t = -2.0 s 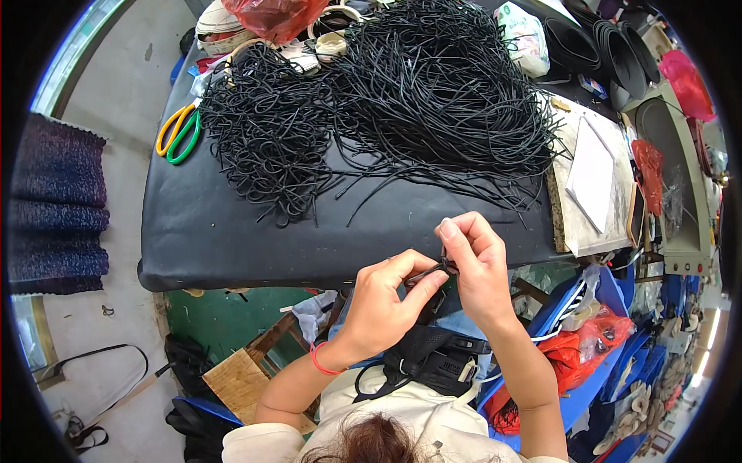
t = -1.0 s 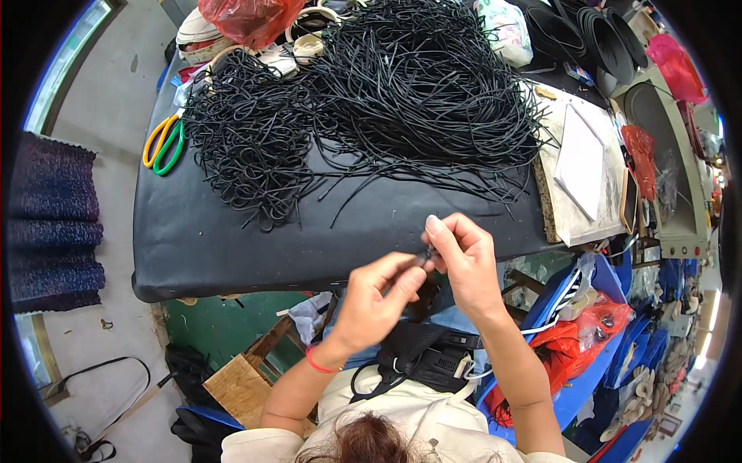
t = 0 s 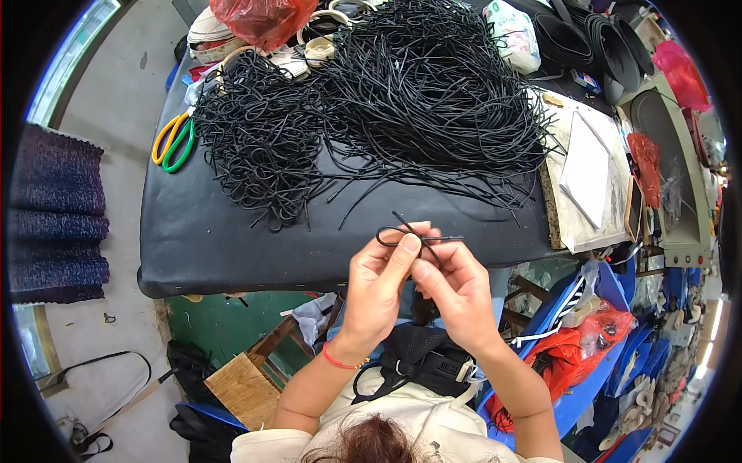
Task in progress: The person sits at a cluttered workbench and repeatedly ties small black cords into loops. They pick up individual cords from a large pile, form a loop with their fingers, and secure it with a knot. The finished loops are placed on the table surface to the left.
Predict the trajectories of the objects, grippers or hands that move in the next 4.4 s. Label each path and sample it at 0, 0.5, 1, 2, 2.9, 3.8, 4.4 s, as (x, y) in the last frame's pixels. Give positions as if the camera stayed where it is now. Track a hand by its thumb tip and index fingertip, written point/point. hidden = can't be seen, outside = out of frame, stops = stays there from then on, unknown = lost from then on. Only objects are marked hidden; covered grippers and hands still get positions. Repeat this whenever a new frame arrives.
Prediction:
short black cord: (420, 240) (434, 276) (436, 258) (432, 263) (438, 272) (428, 264) hidden
left hand: (406, 233)/(421, 226) (431, 276)/(438, 280) (424, 262)/(431, 247) (424, 266)/(430, 272) (436, 279)/(435, 278) (422, 265)/(423, 265) (263, 209)/(234, 197)
right hand: (427, 266)/(426, 256) (444, 235)/(428, 253) (452, 254)/(439, 244) (444, 274)/(443, 262) (442, 259)/(451, 272) (434, 273)/(432, 268) (410, 175)/(410, 167)

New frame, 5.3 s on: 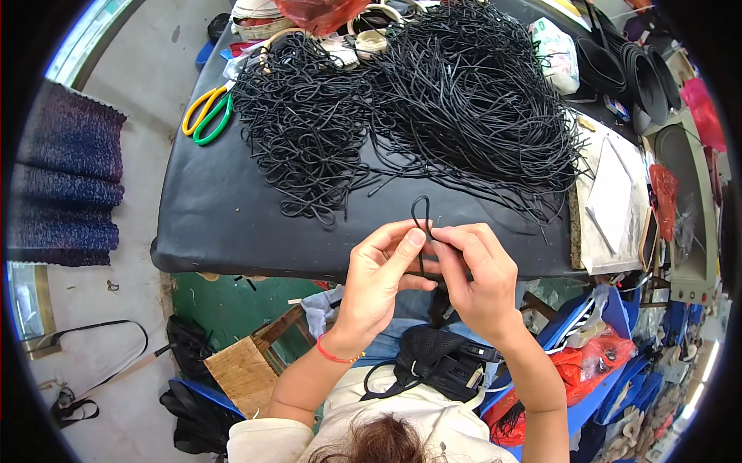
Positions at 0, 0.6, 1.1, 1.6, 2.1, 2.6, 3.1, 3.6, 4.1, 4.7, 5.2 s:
short black cord: (425, 231) (433, 242) (429, 249) (436, 249) (440, 251) (455, 275) (448, 270) (452, 275) (441, 261) (445, 265) (448, 258)
left hand: (414, 234)/(426, 224) (420, 239)/(432, 240) (422, 255)/(427, 251) (429, 254)/(436, 241) (436, 261)/(431, 247) (442, 289)/(435, 258) (443, 280)/(440, 264) (450, 285)/(453, 278) (438, 272)/(442, 270) (439, 266)/(439, 270) (441, 252)/(447, 250)
right hand: (443, 248)/(441, 231) (459, 259)/(455, 240) (469, 277)/(462, 259) (454, 284)/(442, 265) (445, 265)/(450, 261) (456, 249)/(449, 252) (467, 246)/(453, 258) (460, 256)/(462, 266) (464, 251)/(457, 251) (459, 283)/(446, 272) (463, 287)/(461, 279)

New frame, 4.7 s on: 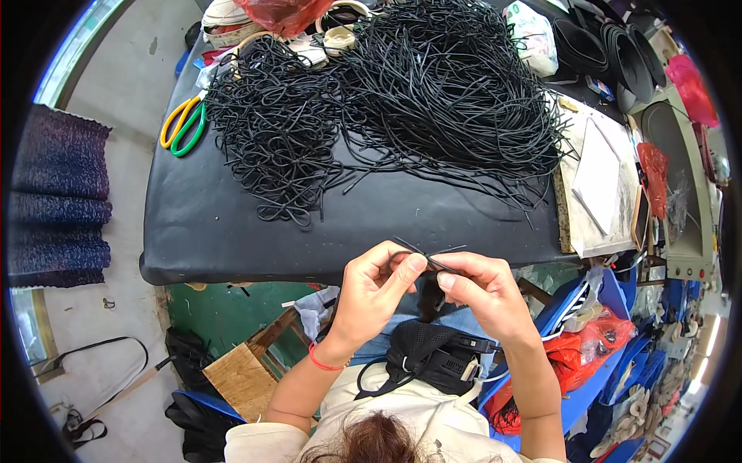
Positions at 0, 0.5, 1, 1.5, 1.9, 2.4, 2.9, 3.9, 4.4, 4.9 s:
short black cord: (427, 258) (428, 251) (439, 276) (442, 276) (457, 258) (462, 266) (464, 268) (457, 248) (451, 247) (318, 207)
left hand: (420, 260)/(421, 264) (420, 245)/(427, 242) (439, 279)/(445, 275) (435, 273)/(442, 269) (443, 263)/(445, 257) (448, 276)/(453, 267) (457, 279)/(458, 278) (443, 249)/(448, 243) (441, 248)/(441, 246) (290, 202)/(266, 183)
right hand: (442, 276)/(429, 266) (447, 280)/(445, 271) (447, 266)/(432, 262) (462, 239)/(451, 238) (465, 256)/(458, 254) (464, 250)/(472, 266) (467, 255)/(473, 273) (462, 256)/(457, 249) (463, 258)/(451, 250) (464, 177)/(468, 170)

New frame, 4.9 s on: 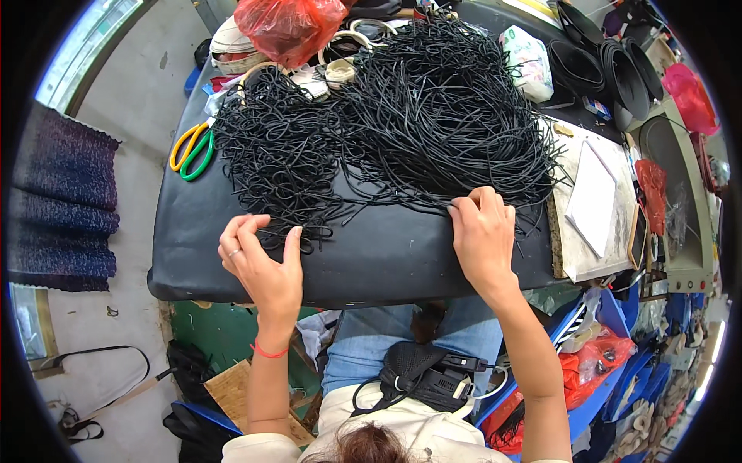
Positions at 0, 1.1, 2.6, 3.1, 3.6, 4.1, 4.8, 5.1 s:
short black cord: (450, 207) (423, 241) (431, 267) (435, 274) (429, 277) (440, 291) (449, 295) (449, 287)
left hand: (293, 231)/(270, 214) (417, 254)/(426, 244) (421, 274)/(431, 254) (425, 276)/(430, 263) (428, 288)/(415, 259) (437, 305)/(435, 298) (439, 309)/(442, 302) (437, 308)/(442, 297)
right hand: (458, 209)/(461, 202) (443, 258)/(439, 240) (447, 288)/(445, 275) (444, 293)/(438, 286) (437, 277)/(445, 266) (443, 270)/(444, 274) (455, 270)/(456, 287) (457, 257)/(459, 275)

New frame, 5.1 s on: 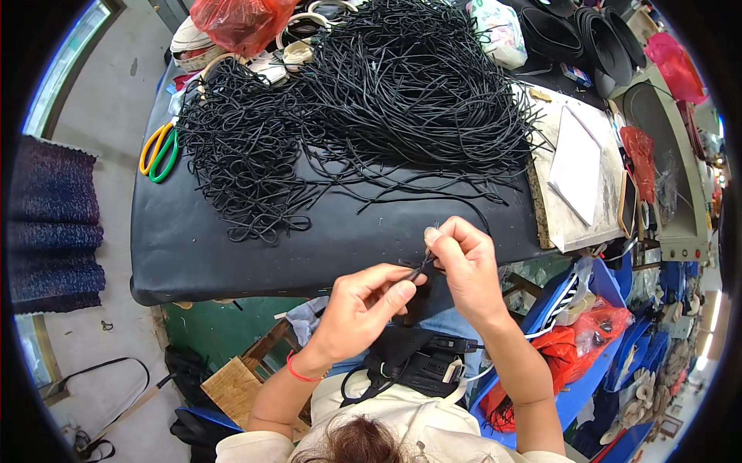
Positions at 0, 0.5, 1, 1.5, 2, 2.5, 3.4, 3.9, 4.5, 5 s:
short black cord: (423, 265) (417, 252) (412, 242) (429, 268) (420, 248) (420, 253) (409, 265) (399, 250) (335, 230) hidden
short black cord: (438, 198) (438, 198) (438, 198) (438, 198) (438, 198) (438, 198) (438, 198) (438, 198) (438, 198) (402, 225)
left hand: (412, 289)/(418, 276) (411, 257)/(411, 264) (406, 238)/(423, 233) (424, 273)/(440, 278) (407, 251)/(419, 243) (413, 262)/(416, 259) (393, 269)/(393, 262) (398, 256)/(397, 250) (341, 242)/(341, 236) (358, 230)/(368, 209)
right hand: (429, 231)/(434, 251) (426, 262)/(422, 255) (451, 253)/(446, 250) (444, 223)/(428, 245) (450, 245)/(431, 244) (425, 261)/(427, 251) (439, 258)/(444, 265) (420, 237)/(421, 250) (421, 231)/(418, 224) (407, 229)/(408, 221)

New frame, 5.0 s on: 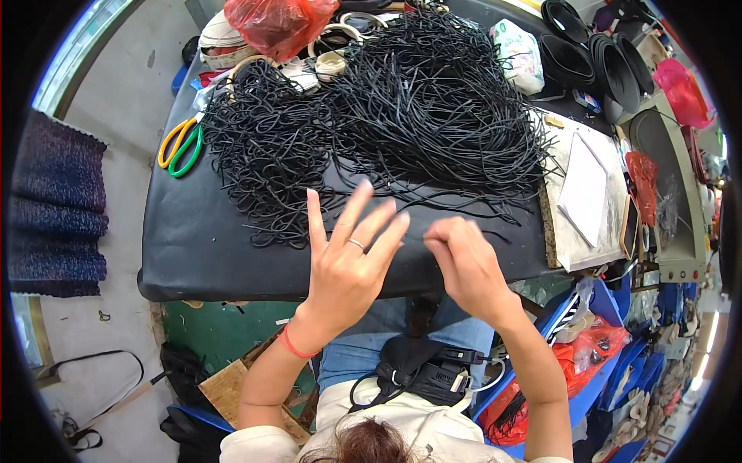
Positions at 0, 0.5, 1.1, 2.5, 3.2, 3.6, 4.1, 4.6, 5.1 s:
short black cord: (424, 240) (470, 228) (414, 247) (419, 265) (418, 276) (434, 285) (436, 287) (433, 287) (428, 274)
left hand: (386, 242)/(398, 223) (419, 277)/(426, 265) (410, 253)/(420, 243) (412, 272)/(419, 255) (418, 293)/(407, 257) (429, 298)/(427, 284) (427, 302)/(432, 291) (431, 300)/(430, 290) (424, 281)/(427, 279)
right hand: (431, 244)/(433, 236) (492, 227)/(500, 215) (429, 261)/(429, 250) (430, 296)/(419, 278) (428, 278)/(426, 261) (437, 260)/(436, 267) (444, 259)/(442, 278) (434, 268)/(446, 288) (441, 280)/(437, 278)

